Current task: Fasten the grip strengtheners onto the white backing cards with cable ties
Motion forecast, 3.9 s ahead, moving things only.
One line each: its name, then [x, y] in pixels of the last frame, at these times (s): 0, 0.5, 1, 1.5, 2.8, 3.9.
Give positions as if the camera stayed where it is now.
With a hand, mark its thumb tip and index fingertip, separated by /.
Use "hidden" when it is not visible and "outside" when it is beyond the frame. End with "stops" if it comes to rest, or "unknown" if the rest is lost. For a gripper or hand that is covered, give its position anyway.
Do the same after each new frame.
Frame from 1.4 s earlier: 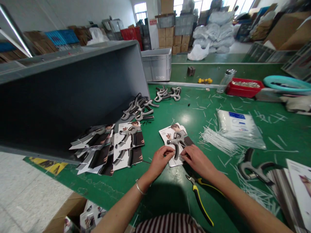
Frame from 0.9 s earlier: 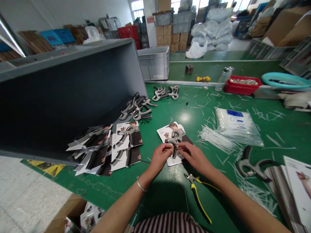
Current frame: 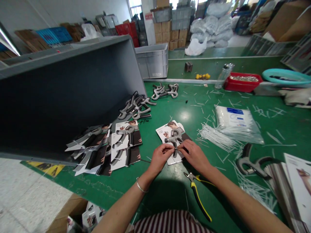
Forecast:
white printed backing card: [174, 142] [174, 142] [175, 142] [175, 142] [168, 145] [166, 145]
yellow-handled cutting pliers: [193, 181] [193, 181] [193, 181] [193, 181] [187, 145] [184, 154]
left hand: [174, 150]/[174, 149] [174, 150]/[175, 151] [173, 152]/[175, 154] [173, 153]/[172, 151] [171, 144]/[170, 139] [169, 140]/[169, 137]
right hand: [179, 148]/[178, 150] [177, 150]/[174, 149] [178, 152]/[177, 154] [187, 145]/[185, 146] [194, 150]/[187, 135] [190, 159]/[184, 152]

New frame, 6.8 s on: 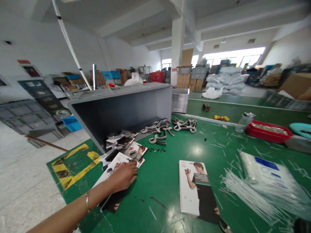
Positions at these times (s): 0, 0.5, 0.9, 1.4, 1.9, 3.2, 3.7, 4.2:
grey and black grip strengthener: [156, 140] [156, 140] [156, 140] [162, 166] stops
white printed backing card: [197, 190] [197, 190] [197, 190] [197, 190] [196, 203] [189, 204] [181, 189] [182, 192]
bunch of grey and black grip strengtheners: [156, 127] [159, 126] [164, 136] [180, 152] stops
white cable tie: hidden hidden hidden hidden [257, 202] [238, 199] [195, 188] [193, 191]
left hand: [137, 173]/[143, 168] [158, 121]/[155, 119] [171, 134]/[167, 130] [190, 171]/[186, 163] [196, 194]/[186, 187] [190, 198]/[186, 195] [181, 188]/[180, 181] [185, 193]/[184, 187]

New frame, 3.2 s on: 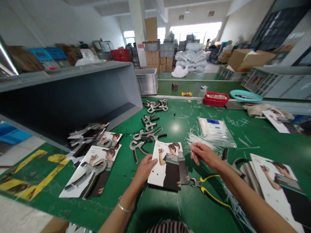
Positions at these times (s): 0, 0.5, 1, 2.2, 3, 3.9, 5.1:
white printed backing card: [165, 166] [157, 159] [158, 160] [157, 160] [161, 164] [157, 151] [166, 158]
white cable tie: [189, 148] [163, 152] [162, 154] [157, 157] [164, 154] [162, 143] hidden
white cable tie: hidden hidden hidden hidden [196, 141] [203, 142] [173, 159]
left hand: [159, 160]/[157, 160] [152, 156]/[153, 152] [156, 158]/[156, 155] unknown
right hand: [191, 148]/[191, 153] [167, 150]/[168, 151] [163, 155]/[162, 155] [162, 158]/[158, 158] [196, 143]/[193, 143] [206, 141]/[205, 145] [173, 150]/[174, 153]

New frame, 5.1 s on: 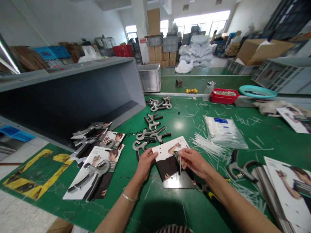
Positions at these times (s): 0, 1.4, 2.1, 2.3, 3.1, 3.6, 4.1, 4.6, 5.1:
white printed backing card: [171, 159] [174, 166] [171, 168] [171, 169] [170, 172] [173, 161] [176, 166] stops
white cable tie: [179, 162] [172, 150] [167, 151] [167, 152] [165, 159] [175, 174] [182, 184] [179, 182] [174, 177]
left hand: [159, 152]/[159, 148] [166, 158]/[165, 156] [162, 159]/[167, 158] [163, 161]/[168, 159] [159, 156]/[161, 154] [162, 168]/[157, 165] [164, 179]/[162, 173] [166, 183]/[165, 173] [167, 175]/[164, 175]
right hand: [179, 153]/[180, 156] [171, 150]/[172, 151] [169, 151]/[167, 151] [169, 152]/[167, 152] [165, 161]/[166, 161] [197, 160]/[192, 158] [182, 186]/[183, 178] [178, 183]/[177, 181] [175, 178]/[175, 179]

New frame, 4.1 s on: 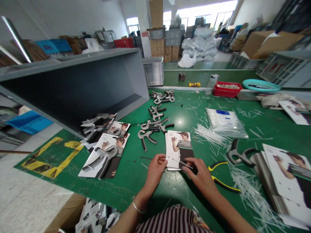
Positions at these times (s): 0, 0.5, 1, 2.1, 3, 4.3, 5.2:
grey and black grip strengthener: [145, 135] [145, 135] [145, 135] [164, 150] [177, 149] stops
white cable tie: [185, 164] [182, 163] [177, 160] hidden hidden [185, 162] [186, 164]
left hand: [168, 160]/[166, 156] [170, 164]/[169, 156] [171, 157]/[168, 158] [176, 151]/[177, 155] [176, 139]/[179, 138] [179, 144]/[181, 144] [179, 144]/[181, 144]
right hand: [185, 166]/[185, 160] [181, 164]/[180, 163] [178, 161]/[178, 161] [181, 159]/[189, 158] [182, 153]/[181, 153] [181, 148]/[181, 152] [180, 148]/[180, 151]

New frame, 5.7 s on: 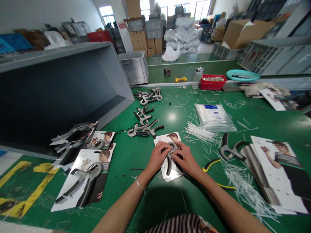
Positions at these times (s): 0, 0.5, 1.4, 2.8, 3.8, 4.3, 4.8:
grey and black grip strengthener: [170, 153] [170, 153] [170, 152] [170, 152] [170, 150] [167, 148] [170, 142]
white printed backing card: [171, 158] [171, 158] [172, 155] [171, 156] [172, 154] [167, 153] [170, 145]
white cable tie: [172, 151] [172, 149] [171, 150] [172, 149] [172, 148] [169, 147] [172, 141]
white cable tie: [179, 171] [179, 171] [168, 167] [169, 163] [164, 161] hidden hidden
left hand: [170, 149]/[172, 149] [170, 149]/[172, 150] [165, 168]/[164, 166] [167, 164]/[169, 163] [168, 168]/[166, 162] [156, 151]/[158, 150] [168, 147]/[167, 142]
right hand: [173, 155]/[172, 158] [173, 151]/[172, 154] [173, 168]/[173, 169] [171, 162]/[173, 165] [167, 162]/[167, 163] [216, 188]/[206, 159] [216, 176]/[214, 170]

